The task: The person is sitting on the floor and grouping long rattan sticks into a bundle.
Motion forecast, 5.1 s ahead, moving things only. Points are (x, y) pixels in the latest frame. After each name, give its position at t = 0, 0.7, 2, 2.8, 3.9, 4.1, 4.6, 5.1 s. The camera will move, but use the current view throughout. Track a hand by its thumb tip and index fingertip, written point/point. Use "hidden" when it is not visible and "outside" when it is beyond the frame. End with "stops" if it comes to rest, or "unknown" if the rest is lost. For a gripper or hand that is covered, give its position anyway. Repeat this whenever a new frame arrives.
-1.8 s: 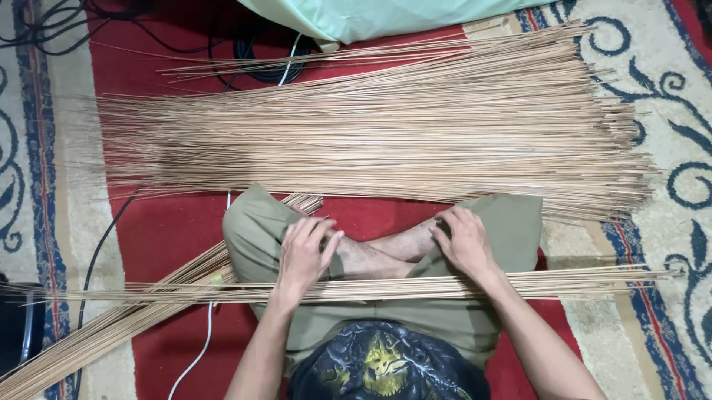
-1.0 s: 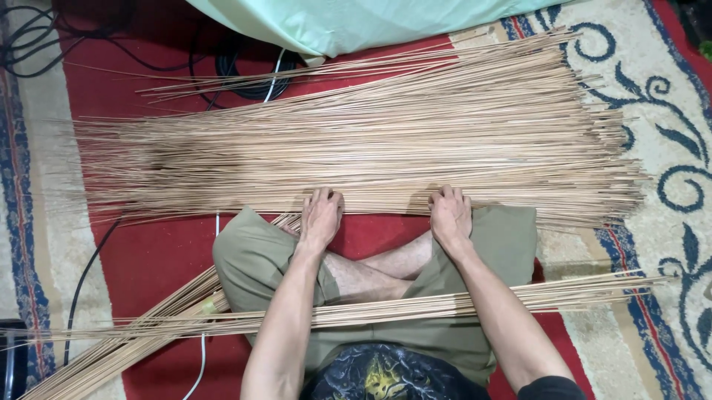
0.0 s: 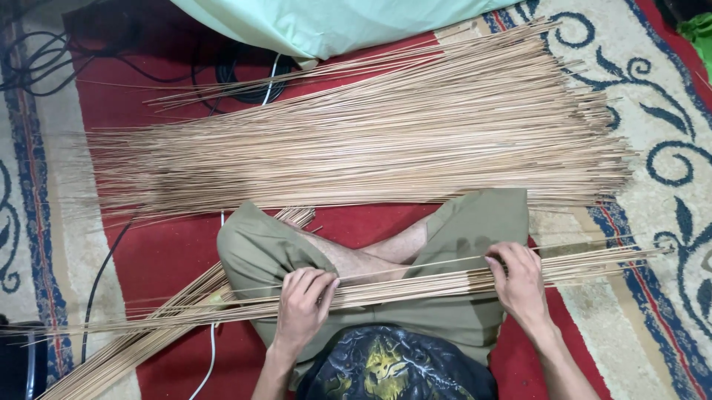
left hand: (337, 283)/(334, 276) (333, 292)/(330, 287) (345, 208)/(345, 199) (324, 257)/(328, 250) (334, 227)/(331, 213) (339, 215)/(333, 189) (343, 217)/(342, 204) (342, 216)/(343, 206)
right hand: (488, 261)/(488, 254) (482, 274)/(483, 267) (415, 200)/(415, 198) (476, 245)/(476, 241) (431, 220)/(429, 216) (422, 209)/(423, 205) (422, 206)/(421, 202) (426, 204)/(426, 201)

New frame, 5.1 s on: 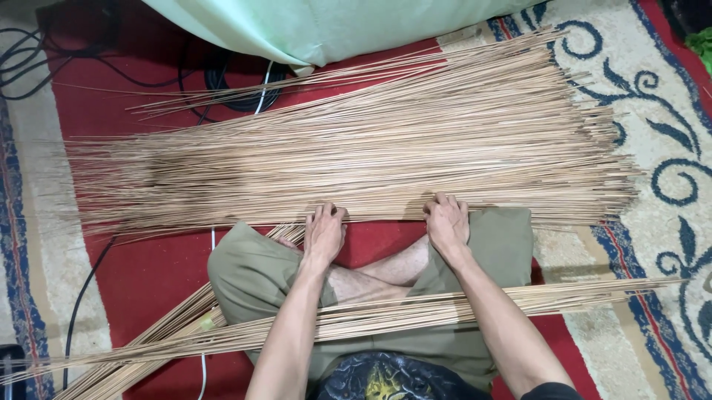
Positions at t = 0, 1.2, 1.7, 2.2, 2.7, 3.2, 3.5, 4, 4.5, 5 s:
thin rattan stick: hidden hidden hidden hidden hidden (314, 239) (367, 294) hidden hidden hidden
left hand: (343, 227)/(344, 217) (335, 307)/(326, 309) (338, 283)/(322, 279) (346, 229)/(343, 217) (345, 220)/(345, 214) (329, 240)/(328, 236) (332, 304)/(329, 293) (341, 317)/(334, 303) (342, 232)/(341, 220) (339, 224)/(341, 214)
right hand: (430, 215)/(429, 212) (492, 294)/(489, 286) (471, 255)/(469, 247) (425, 221)/(426, 214) (423, 216)/(422, 214) (439, 224)/(440, 220) (470, 287)/(469, 279) (478, 299)/(476, 287) (423, 226)/(422, 218) (413, 219)/(416, 217)

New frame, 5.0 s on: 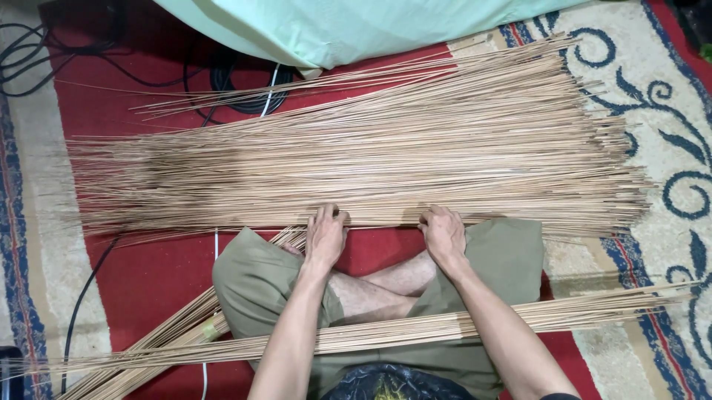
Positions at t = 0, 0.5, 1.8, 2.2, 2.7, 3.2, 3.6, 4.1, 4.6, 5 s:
thin rattan stick: hidden hidden hidden hidden hidden (383, 220) (384, 282) hidden hidden hidden
left hand: (344, 232)/(345, 221) (349, 220)/(345, 219) (346, 326)/(347, 314) (348, 250)/(348, 239) (350, 229)/(349, 218) (344, 225)/(346, 221) (340, 294)/(341, 282) (341, 325)/(341, 317) (351, 258)/(348, 252) (348, 223)/(348, 220)
right hand: (418, 228)/(421, 226) (424, 218)/(425, 216) (452, 317)/(459, 311) (434, 247)/(435, 237) (430, 224)/(428, 221) (441, 220)/(442, 217) (483, 283)/(483, 275) (469, 317)/(470, 310) (442, 248)/(442, 243) (430, 222)/(431, 219)

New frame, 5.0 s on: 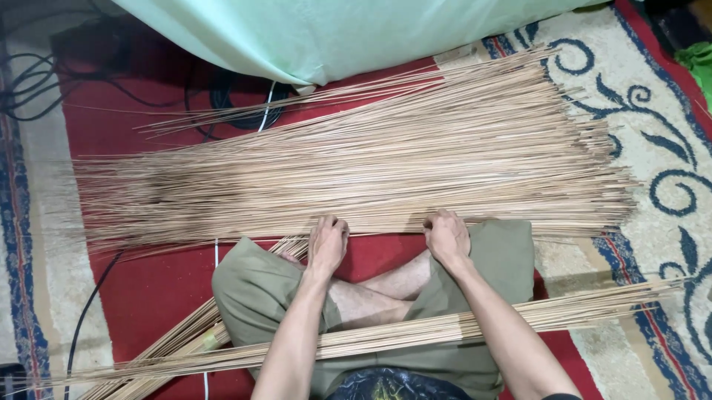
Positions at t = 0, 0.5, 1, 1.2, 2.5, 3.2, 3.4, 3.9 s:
thin rattan stick: hidden hidden (367, 255) (374, 285) hidden hidden hidden hidden
thin rattan stick: hidden hidden hidden hidden hidden hidden (354, 232) (346, 294)
left hand: (345, 236)/(344, 233) (349, 233)/(345, 231) (345, 260)/(344, 254) (347, 292)/(346, 284) (354, 248)/(352, 242) (347, 234)/(346, 233) (340, 243)/(346, 240) (349, 305)/(357, 295)
right hand: (425, 232)/(426, 228) (427, 227)/(427, 225) (457, 252)/(456, 248) (467, 282)/(466, 278) (426, 242)/(426, 238) (422, 232)/(423, 230) (426, 227)/(427, 223) (477, 295)/(473, 288)

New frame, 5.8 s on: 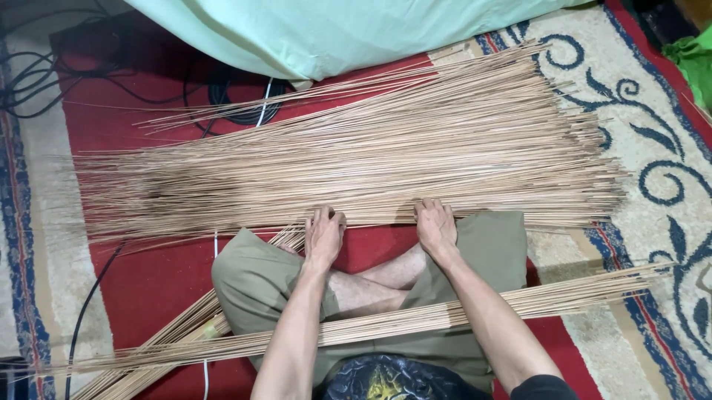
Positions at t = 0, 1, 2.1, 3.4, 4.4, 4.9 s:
left hand: (342, 229)/(342, 221) (355, 307)/(355, 298) (341, 238)/(337, 233) (342, 217)/(342, 215) (347, 326)/(342, 320) (347, 260)/(341, 253)
right hand: (416, 216)/(417, 216) (468, 289)/(465, 283) (417, 236)/(416, 233) (413, 212)/(415, 209) (457, 313)/(457, 307) (428, 247)/(430, 238)

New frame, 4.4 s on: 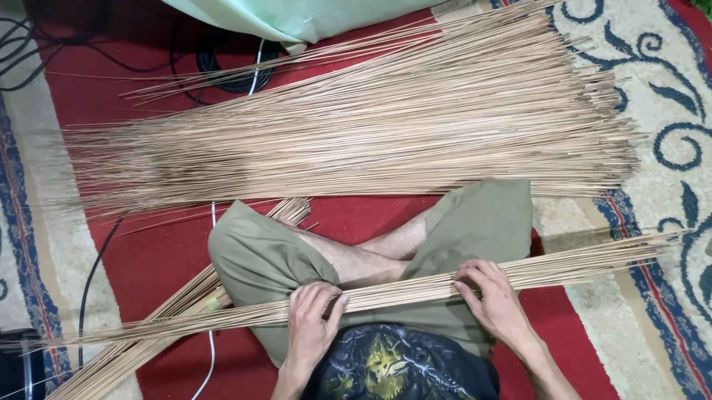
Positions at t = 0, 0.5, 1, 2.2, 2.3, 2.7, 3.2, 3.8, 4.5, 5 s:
thin rattan stick: hidden hidden hidden (316, 231) (322, 241) (325, 246) hidden hidden hidden hidden
thin rattan stick: hidden hidden hidden hidden hidden hidden hidden hidden (398, 191) (404, 243)
left hand: (346, 299)/(340, 294) (345, 234)/(339, 227) (343, 205)/(344, 197) (330, 233)/(333, 227) (329, 242)/(334, 235) (314, 252)/(317, 246) (332, 300)/(328, 296) (345, 207)/(341, 205) (349, 199)/(347, 199) (328, 257)/(336, 239)
right hand: (457, 286)/(457, 281) (429, 220)/(431, 212) (418, 195)/(417, 194) (434, 204)/(430, 199) (438, 204)/(432, 199) (445, 218)/(436, 212) (449, 288)/(445, 284) (435, 190)/(432, 183) (453, 185)/(452, 184) (499, 245)/(497, 235)

